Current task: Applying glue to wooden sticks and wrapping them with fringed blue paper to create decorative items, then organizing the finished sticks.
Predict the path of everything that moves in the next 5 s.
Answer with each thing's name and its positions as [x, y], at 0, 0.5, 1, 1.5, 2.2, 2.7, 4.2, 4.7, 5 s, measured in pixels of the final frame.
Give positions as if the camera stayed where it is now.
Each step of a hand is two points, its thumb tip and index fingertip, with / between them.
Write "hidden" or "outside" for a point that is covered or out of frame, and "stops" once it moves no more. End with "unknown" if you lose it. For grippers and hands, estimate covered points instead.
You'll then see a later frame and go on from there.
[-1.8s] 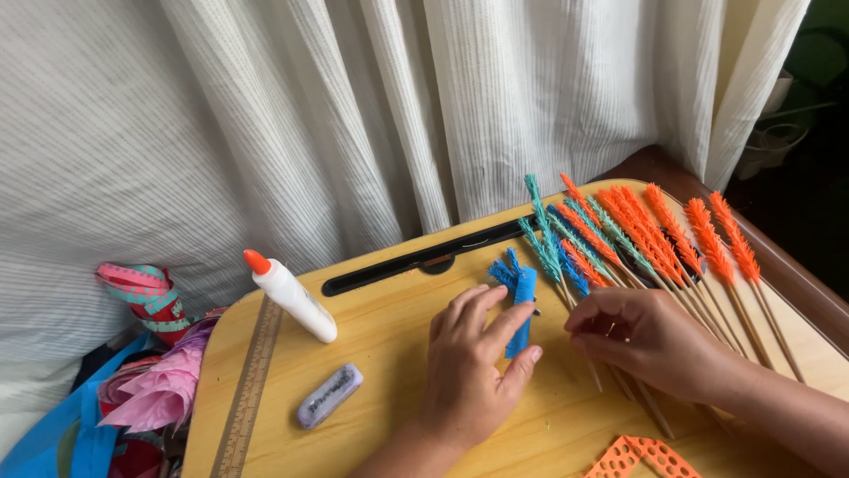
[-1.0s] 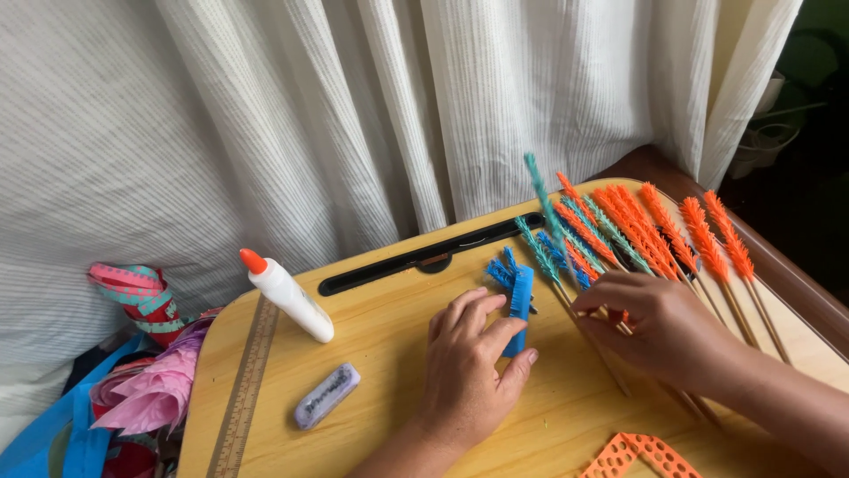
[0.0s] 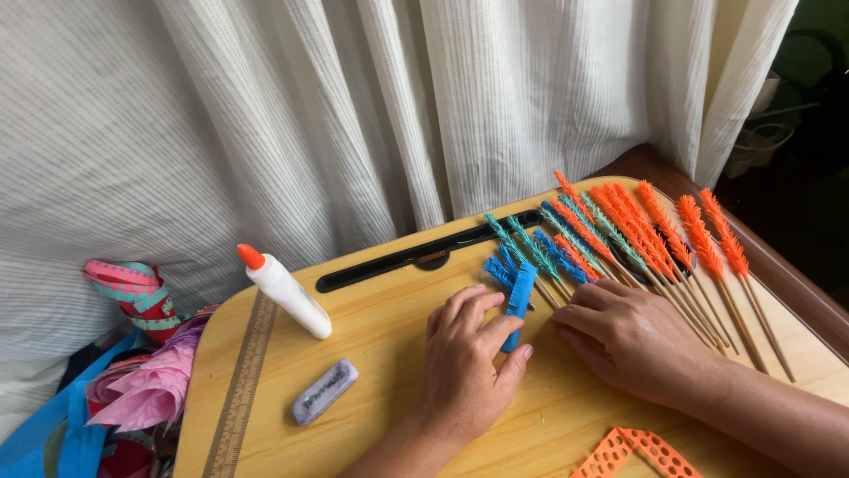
pair of orange fringed sticks: [732, 281] [732, 281] [732, 281] [732, 281] [732, 281] [732, 281] [737, 220] [471, 209] [459, 217]
blue fringed paper strip: [517, 305] [517, 304] [520, 302] [520, 306] [520, 308] [522, 311] [519, 312] [512, 334] [512, 334]
left hand: [525, 349]/[519, 327] [525, 342]/[516, 318] [518, 336]/[514, 318] [510, 329]/[510, 310] [509, 332]/[509, 310] [508, 331]/[510, 310] [509, 327]/[508, 308] [491, 299]/[485, 288] [475, 291]/[476, 289]
right hand: [558, 330]/[557, 322] [572, 362]/[543, 343] [570, 455]/[551, 435] [571, 404]/[616, 407] [596, 309]/[599, 322] [733, 199]/[721, 221] [752, 268]/[743, 271] [472, 263]/[473, 264] [459, 271]/[458, 265]

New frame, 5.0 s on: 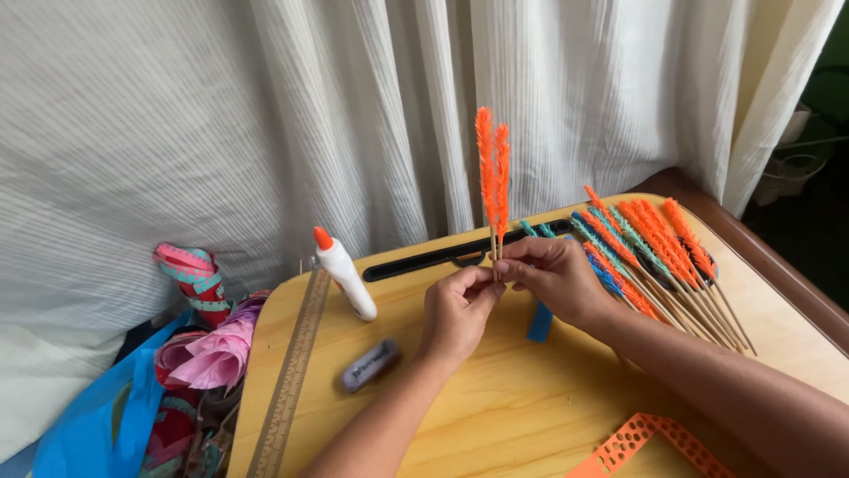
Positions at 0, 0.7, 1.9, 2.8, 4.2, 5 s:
pair of orange fringed sticks: [496, 216] [488, 230] [498, 234] stops
right hand: [494, 264]/[493, 259] [501, 272]/[504, 265] [497, 284]/[499, 282] stops

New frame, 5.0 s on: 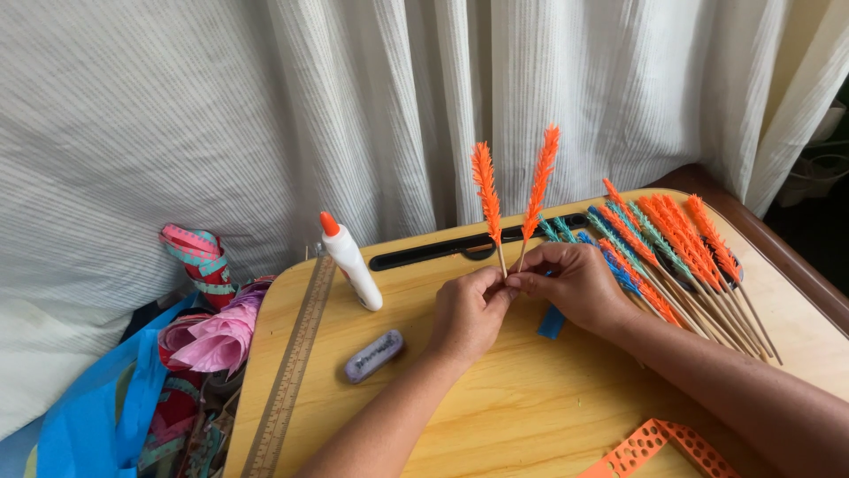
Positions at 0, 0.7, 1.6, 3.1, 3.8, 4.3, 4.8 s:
blue fringed stick: hidden hidden [643, 305] [643, 305] [641, 295] [614, 245] [536, 233]
right hand: [510, 278]/[513, 275] [514, 282]/[517, 265] [698, 298]/[698, 296] [709, 365]/[740, 373] [698, 339]/[703, 347] [598, 317]/[600, 325] [521, 281]/[522, 271]

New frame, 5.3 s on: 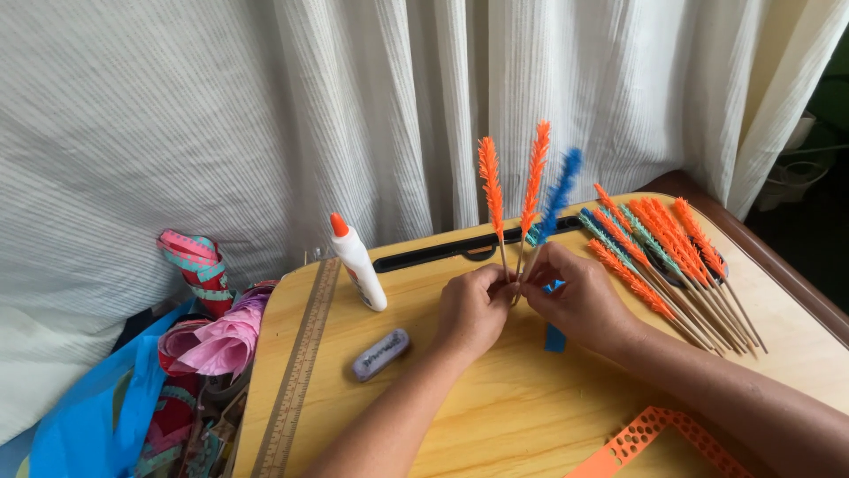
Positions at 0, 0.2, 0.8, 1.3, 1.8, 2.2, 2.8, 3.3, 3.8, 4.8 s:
blue fringed stick: [544, 234] [555, 231] [551, 217] [556, 221] [550, 213] [549, 216] [537, 217] [530, 217] [542, 221] [544, 215]

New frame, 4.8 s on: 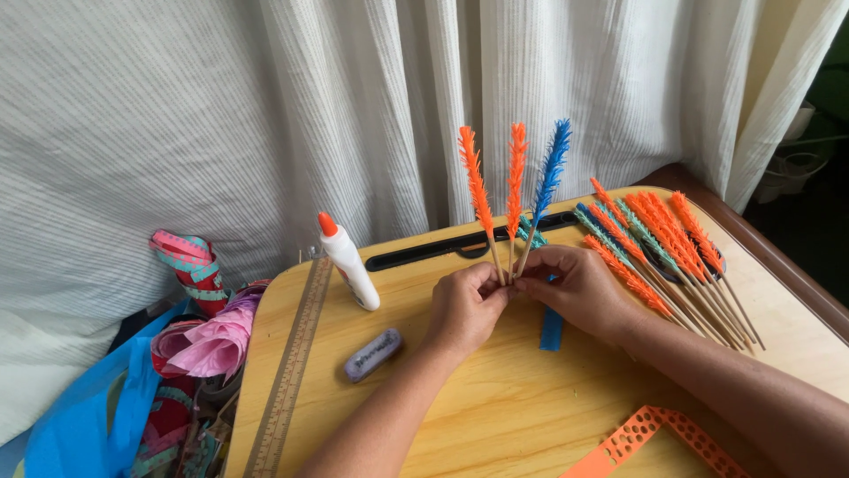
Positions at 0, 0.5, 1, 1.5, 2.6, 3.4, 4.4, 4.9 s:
pair of orange fringed sticks: [499, 216] [501, 217] [499, 216] [496, 216] [496, 215] [554, 235] [476, 176] [557, 250]
blue fringed stick: [539, 211] [548, 213] [543, 207] [546, 205] [544, 204] [633, 200] [603, 241] [733, 132]
blue fringed stick: [638, 263] [638, 263] [638, 263] [638, 263] [638, 263] [638, 263] [619, 263] [678, 157]
left hand: [514, 289]/[512, 286] [513, 291]/[511, 289] [515, 291]/[508, 295] [516, 289]/[511, 293] [515, 290]/[512, 292] [591, 340]/[585, 330] [531, 264]/[525, 259] [590, 334]/[586, 325]
right hand: [517, 285]/[512, 274] [523, 276]/[521, 267] [599, 276]/[601, 272] [692, 285]/[676, 286] [649, 288]/[655, 290] [606, 283]/[595, 286] [642, 288]/[656, 293] [689, 198]/[668, 181]

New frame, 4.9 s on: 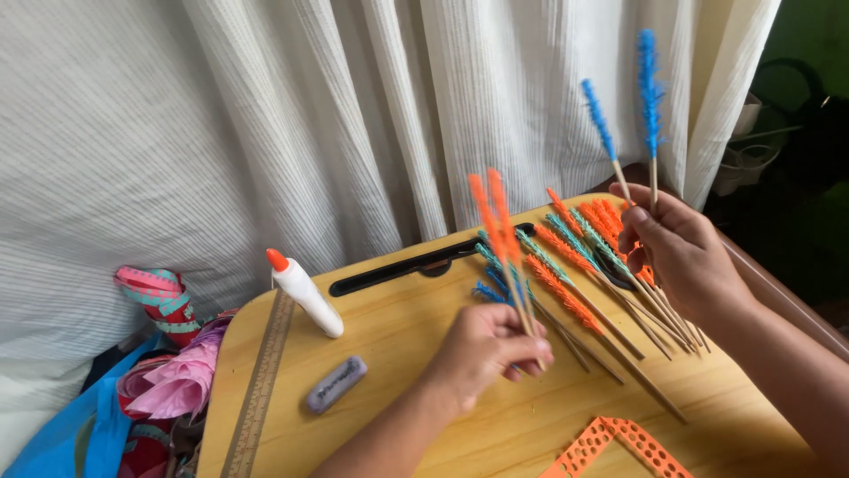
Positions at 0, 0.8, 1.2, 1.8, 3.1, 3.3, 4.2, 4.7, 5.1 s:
pair of orange fringed sticks: [512, 267] [605, 313] stops
blue fringed stick: [653, 153] [544, 239] [435, 305] [426, 349] [395, 313] stops
blue fringed stick: [618, 170] [562, 253] [439, 317] [426, 354] [390, 307] stops
blue fringed paper strip: [519, 292] [519, 292] [519, 292] [519, 292] [396, 372] [392, 364] [419, 363] [422, 353] [434, 377]
left hand: [545, 350]/[541, 341] [562, 323]/[563, 319] [488, 353]/[481, 368] [450, 356]/[423, 393] [425, 356]/[417, 339] [426, 357]/[415, 337] [439, 380]/[440, 384] [448, 376]/[446, 378] [452, 397]/[455, 394]
right hand: [632, 209]/[613, 192] [547, 290]/[511, 283] [488, 357]/[469, 308] [541, 317]/[500, 301] [468, 335]/[456, 320] [452, 379]/[453, 303] [459, 390]/[462, 366] [464, 380]/[463, 367] [464, 372]/[464, 371]

